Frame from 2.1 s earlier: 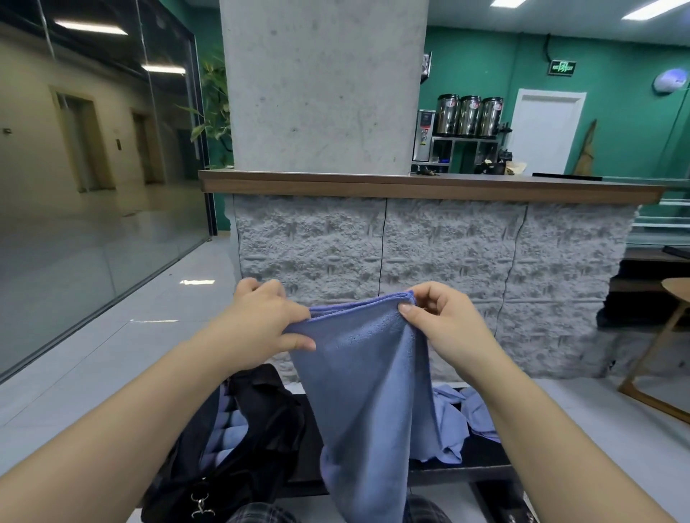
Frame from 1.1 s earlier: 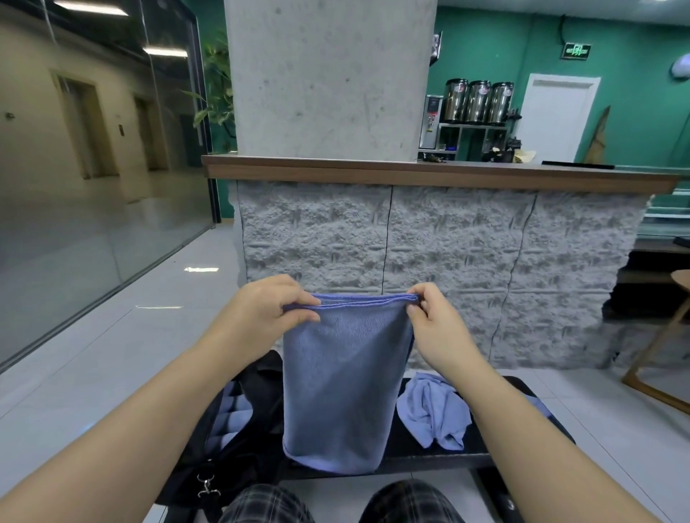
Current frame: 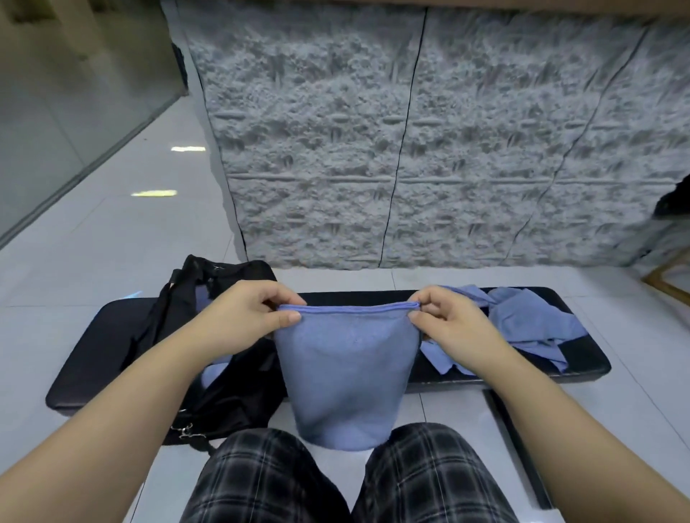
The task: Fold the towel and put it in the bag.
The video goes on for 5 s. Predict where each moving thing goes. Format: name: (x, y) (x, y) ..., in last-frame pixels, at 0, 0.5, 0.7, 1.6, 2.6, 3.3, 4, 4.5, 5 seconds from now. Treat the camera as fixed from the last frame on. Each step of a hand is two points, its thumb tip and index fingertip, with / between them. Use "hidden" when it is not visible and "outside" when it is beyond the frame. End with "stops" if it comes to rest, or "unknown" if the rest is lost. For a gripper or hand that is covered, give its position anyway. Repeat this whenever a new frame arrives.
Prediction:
blue microfiber towel: (347, 372) (344, 350) (346, 346) (349, 340) stops
left hand: (296, 313)/(304, 309) (309, 300)/(310, 293) (314, 287)/(312, 281) (329, 356)/(335, 343) (317, 384)/(313, 388) (322, 395)/(341, 385) (342, 390)/(335, 373) (324, 384)/(330, 378) (318, 372)/(317, 377)
right hand: (409, 312)/(405, 315) (385, 297)/(380, 296) (384, 289)/(380, 287) (382, 360)/(380, 351) (390, 389)/(387, 386) (389, 390)/(378, 388) (371, 386)/(366, 378) (391, 397)/(373, 381) (378, 380)/(380, 392)

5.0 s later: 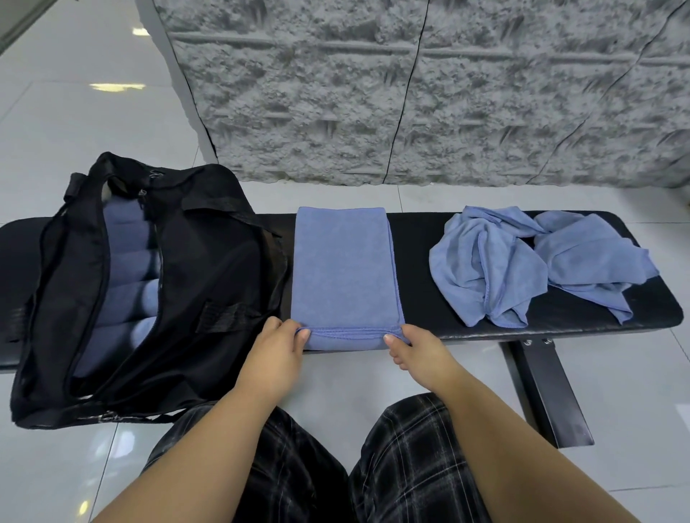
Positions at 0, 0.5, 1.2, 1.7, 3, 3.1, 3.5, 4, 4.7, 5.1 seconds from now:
blue microfiber towel: (346, 280) (346, 279) (345, 276) (348, 284) (342, 284) (342, 282) (341, 279) (343, 286) stops
left hand: (303, 326)/(303, 329) (281, 377)/(314, 347) (295, 372)/(313, 340) (308, 329)/(313, 323) (321, 342)/(344, 324) (323, 345)/(345, 321) (321, 341)/(333, 307) (329, 304)/(343, 288) (314, 363)/(331, 321) (316, 338)/(332, 321)
right hand: (385, 336)/(388, 350) (398, 332)/(390, 335) (393, 332)/(375, 314) (392, 323)/(384, 317) (381, 313)/(381, 312) (380, 302)/(382, 301) (370, 317)/(368, 306) (373, 313)/(369, 309) (371, 306)/(368, 297) (372, 320)/(365, 309)

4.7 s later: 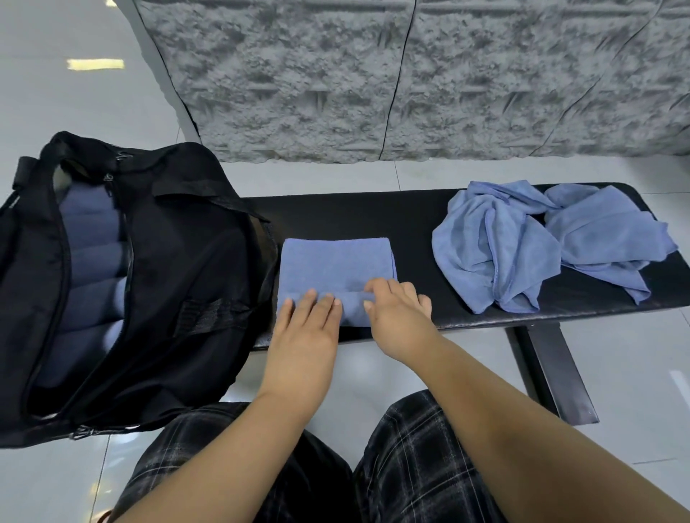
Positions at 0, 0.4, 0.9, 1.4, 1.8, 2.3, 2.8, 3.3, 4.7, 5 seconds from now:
blue microfiber towel: (339, 285) (337, 281) (340, 275) (341, 266) (341, 258) (340, 248) (337, 245) (329, 259) outside (51, 149)
black duffel bag: (125, 289) (125, 289) (125, 289) (125, 289) (125, 289) (125, 289) (125, 289) (125, 289) (125, 289) (153, 293)
left hand: (311, 359)/(327, 313) (311, 332)/(329, 313) (321, 282)/(333, 269) (313, 305)/(324, 275) (318, 259)/(328, 251) (325, 267)/(323, 226) (319, 250)/(324, 212) (340, 265)/(290, 230) (83, 386)/(73, 285) (52, 249)/(51, 209)
right hand: (370, 295)/(366, 285) (372, 310)/(364, 300) (372, 294)/(361, 274) (367, 265)/(359, 246) (367, 267)/(355, 244) (361, 253)/(356, 220) (359, 261)/(350, 228) (346, 290)/(350, 290) outside outside/(26, 118)

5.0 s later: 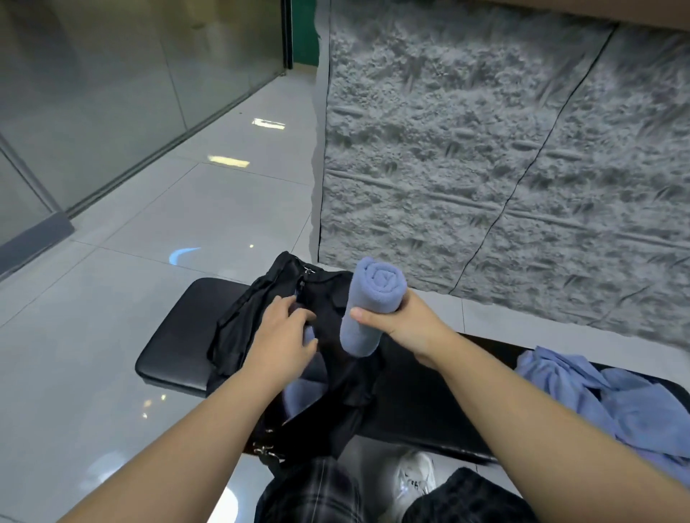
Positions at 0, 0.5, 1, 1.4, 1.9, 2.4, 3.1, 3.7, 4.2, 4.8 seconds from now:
blue microfiber towel: (371, 306) (323, 321) (366, 288) (334, 286) (308, 288) (326, 280) (309, 271) (307, 270) (310, 269) (300, 268)
black duffel bag: (296, 361) (293, 373) (293, 371) (293, 362) (293, 359) (292, 357) (293, 357) (290, 353) (288, 356) (306, 342)
left hand: (313, 333)/(312, 311) (296, 293)/(291, 292) (290, 267)/(306, 260) (288, 261)/(311, 238) (283, 255)/(309, 248) (282, 252)/(311, 240) (273, 252)/(308, 242) (280, 251)/(308, 240) (282, 262)/(301, 243) (306, 301)/(327, 279)
right hand: (345, 311)/(355, 286) (306, 327)/(313, 312) (348, 290)/(360, 277) (326, 290)/(331, 290) (303, 287)/(296, 272) (287, 272)/(288, 250) (309, 288)/(302, 259) (296, 287)/(297, 298) (304, 297)/(298, 270) (374, 312)/(356, 294)

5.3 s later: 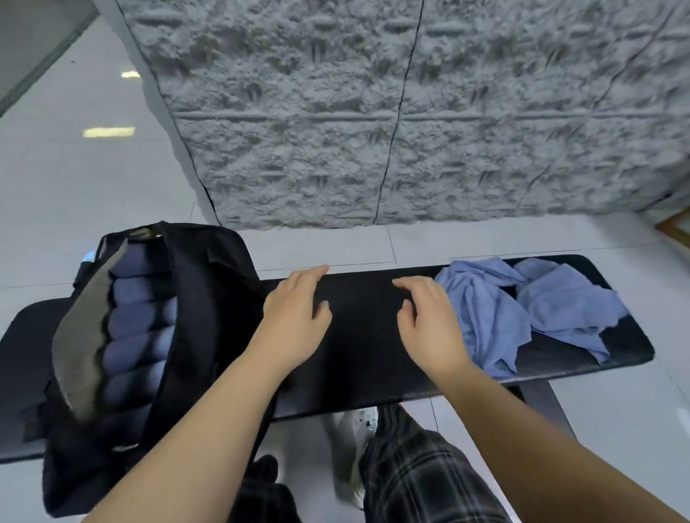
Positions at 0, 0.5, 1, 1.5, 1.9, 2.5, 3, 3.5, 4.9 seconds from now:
blue microfiber towel: (485, 313) (485, 313) (470, 318) (446, 325) (420, 313) (371, 327) (346, 271) (348, 284) (332, 297)
left hand: (324, 297)/(324, 260) (378, 330)/(388, 297) (382, 333)/(385, 302) (385, 339)/(387, 311) (405, 318)/(409, 280) (432, 123)/(488, 142) unknown
right hand: (409, 302)/(395, 281) (465, 334)/(451, 324) (486, 360)/(471, 338) (465, 340)/(467, 345) (467, 288)/(468, 287) (532, 152)/(515, 145) outside (448, 41)/(563, 34) (435, 258)/(450, 254)

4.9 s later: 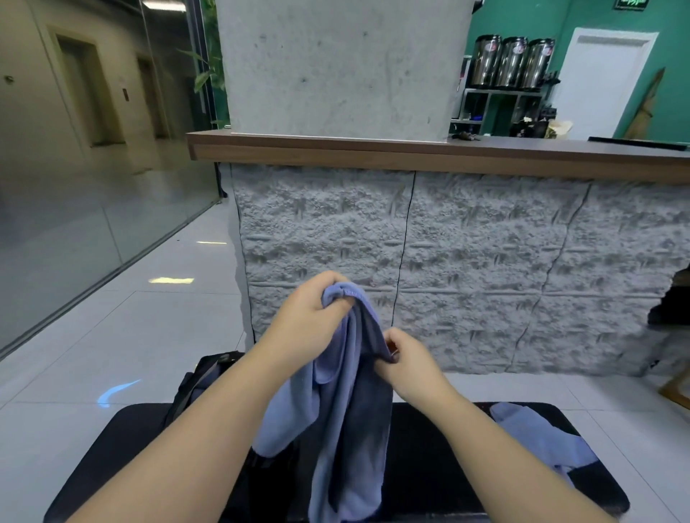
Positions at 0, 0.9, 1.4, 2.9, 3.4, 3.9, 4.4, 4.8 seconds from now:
blue microfiber towel: (336, 399) (345, 403) (344, 420) (344, 460) (342, 440) (358, 444) (360, 383) (355, 390)
left hand: (349, 291)/(352, 302) (330, 321)/(341, 327) (320, 323)/(304, 347) (345, 356)/(344, 363) (351, 354)/(346, 357) (354, 375)/(344, 375) (304, 393)/(281, 406) (269, 340)/(257, 343)
right hand: (375, 363)/(377, 360) (377, 359)/(389, 363) (378, 353)/(381, 365) (353, 362)/(337, 364) (349, 362)/(346, 365) (381, 321)/(368, 326) (430, 274)/(414, 275) (456, 321)/(446, 325)

